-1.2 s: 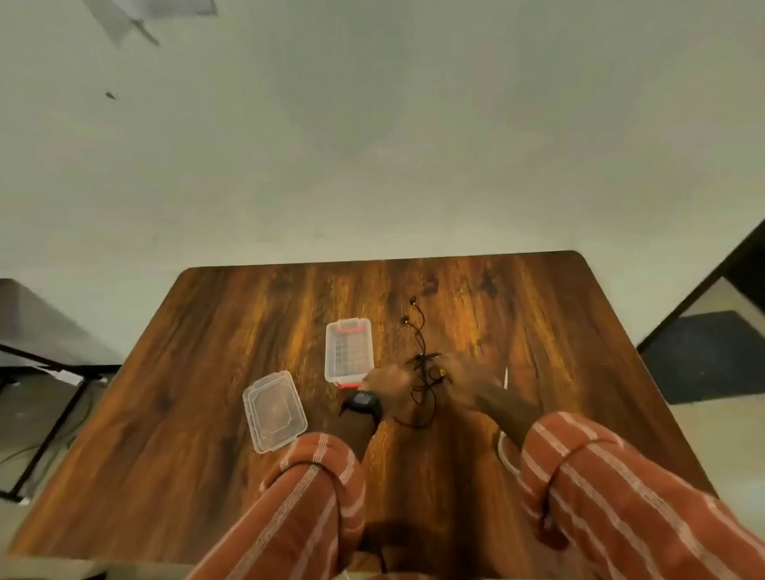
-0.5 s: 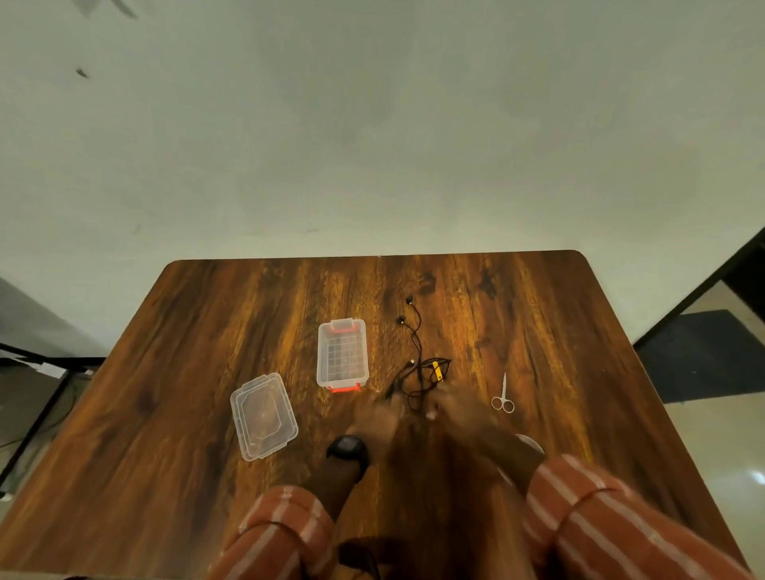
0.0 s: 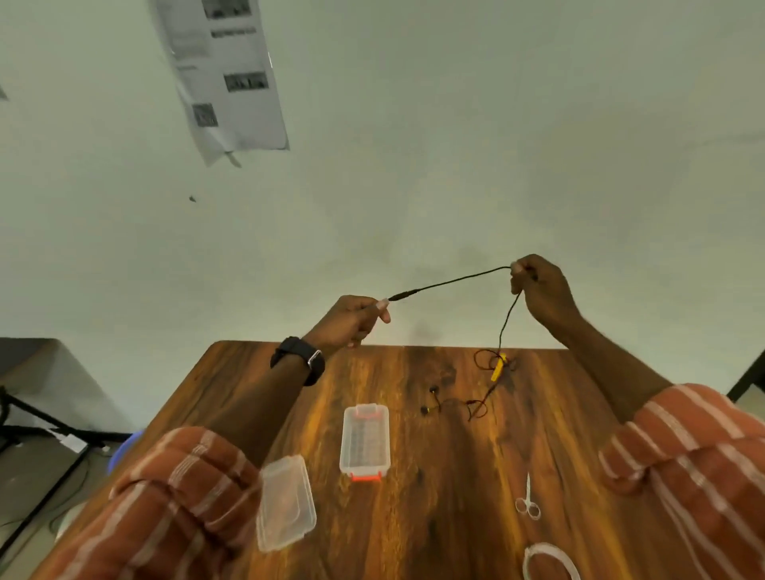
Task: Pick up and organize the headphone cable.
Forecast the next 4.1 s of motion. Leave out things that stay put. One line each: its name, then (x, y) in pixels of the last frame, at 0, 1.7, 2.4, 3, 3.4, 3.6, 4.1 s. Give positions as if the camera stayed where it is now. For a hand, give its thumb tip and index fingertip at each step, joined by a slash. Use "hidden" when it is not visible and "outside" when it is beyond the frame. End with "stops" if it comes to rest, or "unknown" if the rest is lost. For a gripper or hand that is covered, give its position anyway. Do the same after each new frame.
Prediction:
black wired earphones with yellow tag: (497, 364) (388, 282) (488, 131) (518, 108) (311, 321) (312, 345) (390, 345)
left hand: (383, 299)/(388, 323) (386, 269)/(382, 284) (357, 236)/(371, 257) (325, 284)/(341, 298) (351, 228)/(375, 232) (313, 219)/(340, 215) (302, 218)/(329, 236)
right hand: (517, 266)/(512, 280) (482, 243)/(495, 255) (493, 83)/(494, 101) (531, 99)/(530, 126) (361, 308)/(361, 234) (368, 309)/(357, 298) (365, 263)/(367, 274)

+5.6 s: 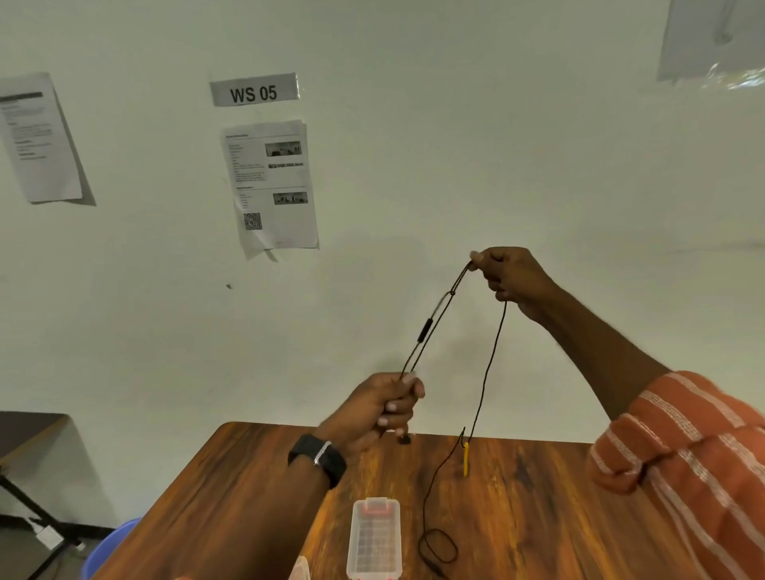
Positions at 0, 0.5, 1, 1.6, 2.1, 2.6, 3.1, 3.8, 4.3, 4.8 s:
black wired earphones with yellow tag: (494, 353) (419, 393) (481, 416) (446, 370) (429, 386) (382, 355) (434, 388) (423, 374) (412, 401) (427, 395)
left hand: (416, 377)/(425, 396) (366, 280)/(376, 266) (405, 332)/(441, 352) (426, 377)/(468, 406) (404, 351)/(411, 351) (360, 281)/(383, 274) (414, 354)/(462, 367) (415, 341)/(463, 357) (421, 377)/(430, 396) (412, 364)/(438, 379)
right hand: (470, 253)/(473, 272) (437, 408)/(421, 416) (447, 352)/(437, 366) (474, 331)/(467, 351) (451, 399)/(439, 411) (426, 442)/(409, 459) (464, 366)/(456, 389) (459, 354)/(453, 373) (443, 397)/(439, 406) (443, 391)/(432, 418)

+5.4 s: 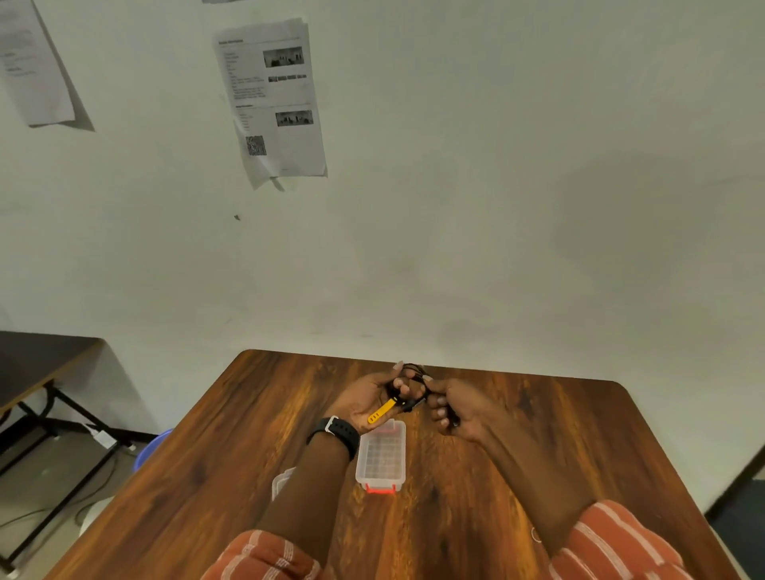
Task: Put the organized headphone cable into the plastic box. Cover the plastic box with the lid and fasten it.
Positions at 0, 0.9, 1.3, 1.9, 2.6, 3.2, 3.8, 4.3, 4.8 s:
black wired earphones with yellow tag: (409, 387) (371, 409) (380, 404) (374, 401) (401, 447) (418, 478) stops
clear plastic box with red latches: (381, 456) (381, 456) (381, 456) (386, 441) (412, 490) (421, 498) stops
clear plastic lid: (283, 483) (283, 483) (283, 483) (283, 483) (283, 483) (304, 496) (313, 498) (389, 465) (422, 497)
left hand: (401, 370)/(410, 379) (374, 428)/(377, 430) (382, 430)/(381, 429) (367, 434)/(363, 428) (395, 491)/(389, 495) (337, 538)/(315, 518) (318, 531)/(319, 524) (368, 433)/(373, 421) (411, 453)/(419, 451)
right hand: (430, 385)/(426, 393) (388, 450)/(375, 459) (390, 455)/(392, 460) (408, 471)/(408, 455) (417, 510)/(419, 518) (447, 542)/(454, 533) (426, 542)/(418, 522) (429, 515)/(426, 510) (434, 537)/(436, 543)

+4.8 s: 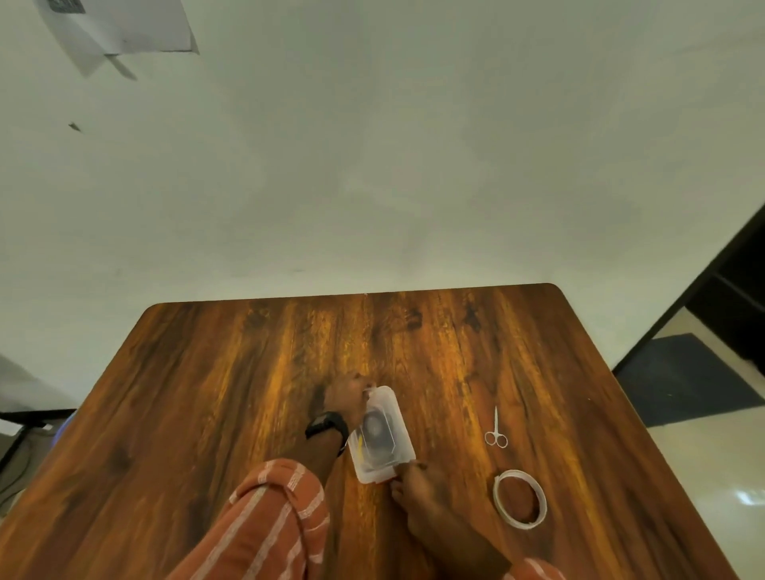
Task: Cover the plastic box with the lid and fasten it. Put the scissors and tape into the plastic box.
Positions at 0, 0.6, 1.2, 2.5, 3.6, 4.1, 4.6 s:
small silver scissors: (496, 431) (496, 431) (496, 431) (496, 431) (496, 431) (483, 423) (447, 400)
left hand: (364, 391)/(372, 388) (346, 434)/(345, 439) (348, 442)/(344, 453) (348, 444)/(350, 453) (345, 447)/(351, 462) (347, 445)/(350, 460) (348, 444)/(352, 447)
right hand: (396, 468)/(398, 472) (418, 449)/(424, 431) (419, 448)/(426, 453) (420, 447)/(425, 441) unknown

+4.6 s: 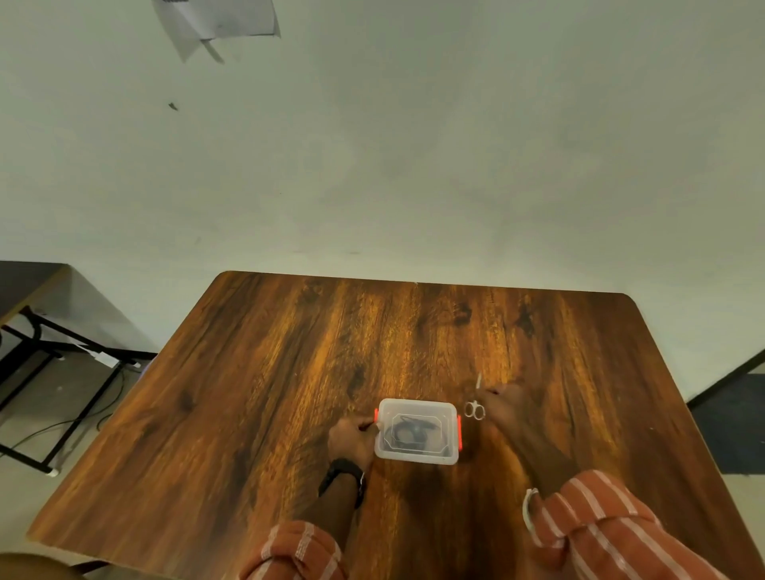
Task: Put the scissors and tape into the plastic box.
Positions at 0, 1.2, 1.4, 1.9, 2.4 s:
clear plastic box with red latches: (417, 433) (417, 433) (417, 433) (417, 433) (435, 410)
clear plastic lid: (417, 431) (417, 431) (417, 431) (417, 431) (435, 408)
small silver scissors: (476, 401) (383, 457) stops
thin white tape roll: (537, 511) (547, 517) (506, 463) (424, 434) (444, 411)
left hand: (381, 426)/(384, 429) (376, 426)/(377, 427) (376, 425)/(377, 426) (371, 424)/(378, 441) (386, 398)/(392, 414)
right hand: (475, 396)/(476, 399) (555, 510)/(560, 520) (519, 467)/(519, 468) (446, 431)/(455, 425) (474, 423)/(466, 418)

